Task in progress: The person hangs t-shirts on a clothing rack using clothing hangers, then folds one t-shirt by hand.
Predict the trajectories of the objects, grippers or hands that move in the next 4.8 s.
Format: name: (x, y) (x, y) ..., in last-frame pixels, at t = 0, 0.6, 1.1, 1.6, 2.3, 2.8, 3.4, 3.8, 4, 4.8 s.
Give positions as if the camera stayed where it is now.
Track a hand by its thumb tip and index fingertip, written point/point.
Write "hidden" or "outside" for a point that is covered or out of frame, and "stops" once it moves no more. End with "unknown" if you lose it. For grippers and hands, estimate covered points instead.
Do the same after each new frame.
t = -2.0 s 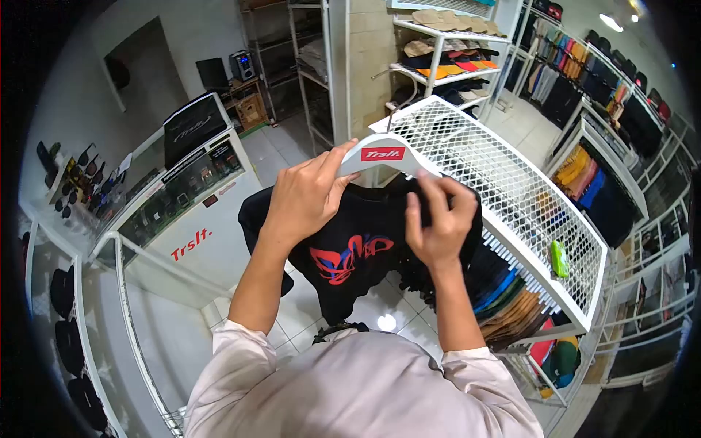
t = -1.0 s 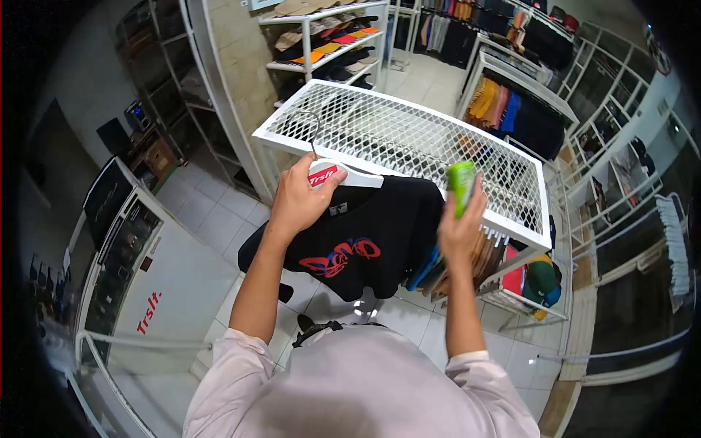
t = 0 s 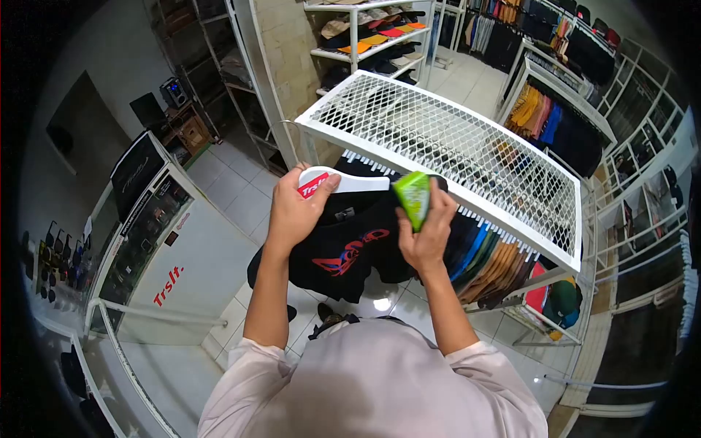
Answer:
black t-shirt with red and blue print: (350, 239) (360, 239) (336, 247) (294, 260) (280, 236) (288, 241) (309, 254) (325, 266) (322, 263) (307, 256)
white hanger with red logo: (318, 183) (320, 192) (291, 214) (280, 245) (276, 243) (290, 238) (294, 212) (305, 195) (280, 194) (274, 204)
green clothes brush: (413, 198) (463, 193) (433, 187) (355, 183) (376, 157) (354, 177) (375, 220) (354, 233) (344, 230) (355, 199)
left hand: (336, 178)/(322, 182) (338, 188)/(325, 190) (305, 222)/(304, 204) (274, 258)/(287, 229) (269, 251)/(282, 230) (283, 244)/(300, 224) (306, 226)/(296, 213) (326, 197)/(291, 183) (286, 196)/(284, 191) (266, 195)/(273, 211)
right hand: (403, 209)/(438, 181) (452, 195)/(481, 183) (426, 191)/(453, 171) (354, 199)/(361, 166) (376, 162)/(380, 143) (358, 189)/(359, 163) (375, 250)/(365, 208) (344, 259)/(348, 221) (332, 245)/(341, 214) (349, 215)/(372, 177)

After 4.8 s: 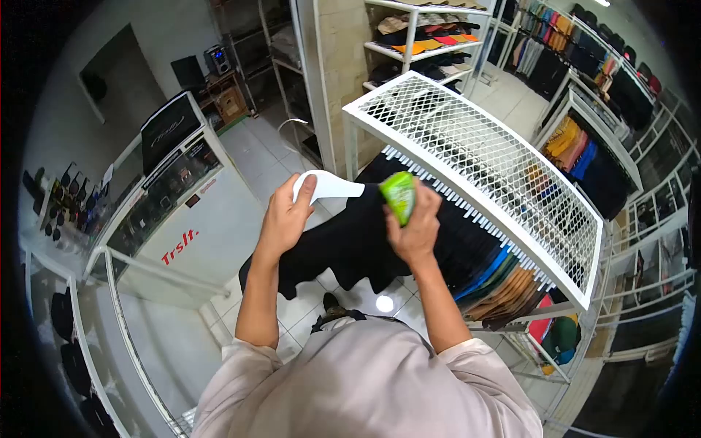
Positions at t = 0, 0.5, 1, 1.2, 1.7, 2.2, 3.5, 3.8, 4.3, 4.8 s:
black t-shirt with red and blue print: (340, 243) (371, 233) (399, 240) (420, 250) (439, 257) (431, 252) (413, 246) (357, 233) (280, 208) (285, 192)
white hanger with red logo: (317, 185) (340, 180) (371, 201) (401, 213) (446, 243) (442, 245) (389, 206) (332, 194) (291, 178) (307, 168)
green clothes brush: (399, 196) (476, 200) (514, 217) (498, 218) (546, 229) (541, 229) (523, 207) (531, 212) stops
left hand: (311, 175)/(313, 192) (336, 174)/(334, 186) (390, 211)/(376, 200) (416, 223)/(415, 217) (437, 237)/(474, 237) (435, 244)/(467, 246) (391, 215)/(406, 202) (335, 203)/(340, 191) (288, 180)/(288, 171) (302, 177)/(308, 161)
right hand: (387, 210)/(417, 178) (464, 201)/(492, 191) (506, 218)/(529, 208) (486, 224)/(519, 204) (540, 230)/(560, 220) (533, 235)/(552, 219) (516, 212)/(533, 202) (456, 204)/(471, 188) (329, 207)/(337, 192) (279, 208)/(289, 201)

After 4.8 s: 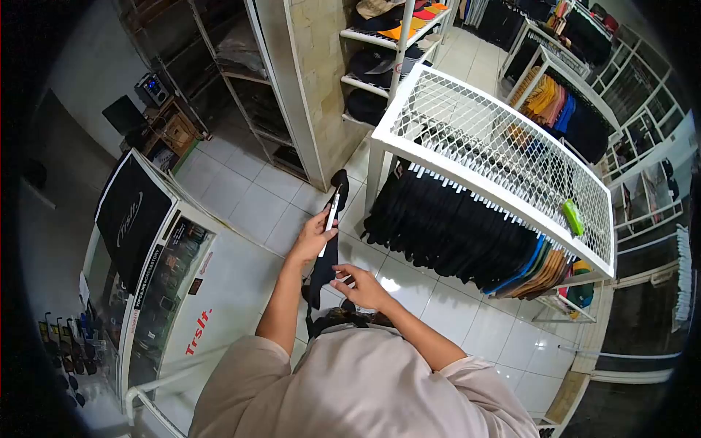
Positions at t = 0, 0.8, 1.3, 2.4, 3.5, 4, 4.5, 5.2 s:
black t-shirt with red and blue print: (324, 257) (336, 164) (327, 143) (354, 138) (375, 144) (379, 165) (379, 165) (390, 184)
white hanger with red logo: (331, 214) (352, 152) (377, 152) (401, 144) (409, 146) hidden hidden hidden
left hand: (336, 231)/(331, 206) (352, 159)/(349, 143) (351, 165)/(364, 150) (375, 156)/(385, 143) (379, 179)/(379, 176) (354, 189)/(355, 194) (379, 204)/(381, 196) (392, 194)/(392, 196)
right hand: (331, 285)/(334, 267) (330, 210)/(344, 197) (327, 182)/(343, 178) (347, 167)/(366, 166) (379, 207)/(390, 194) (378, 202)/(388, 191) (394, 212)/(398, 201) (409, 209)/(405, 191)

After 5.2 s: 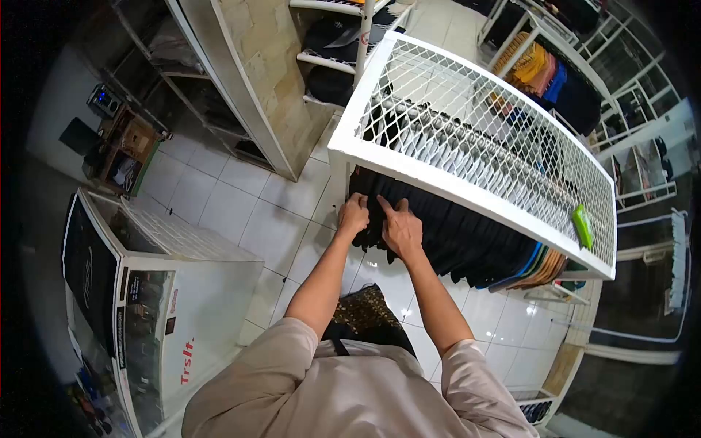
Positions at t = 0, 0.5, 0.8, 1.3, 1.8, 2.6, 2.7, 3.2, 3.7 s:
left hand: (366, 198)/(366, 199) (368, 195)/(366, 185) (363, 210)/(359, 194) (357, 215)/(352, 184) (358, 213)/(355, 185) (354, 221)/(351, 198) (355, 218)/(356, 196) (366, 212)/(370, 181) (365, 244)/(364, 226)
right hand: (388, 220)/(381, 198) (382, 210)/(387, 196) (375, 211)/(375, 200) (374, 210)/(387, 185) (377, 209)/(382, 193) (354, 191)/(371, 188) (357, 191)/(374, 189) (381, 205)/(386, 199) (372, 236)/(378, 224)

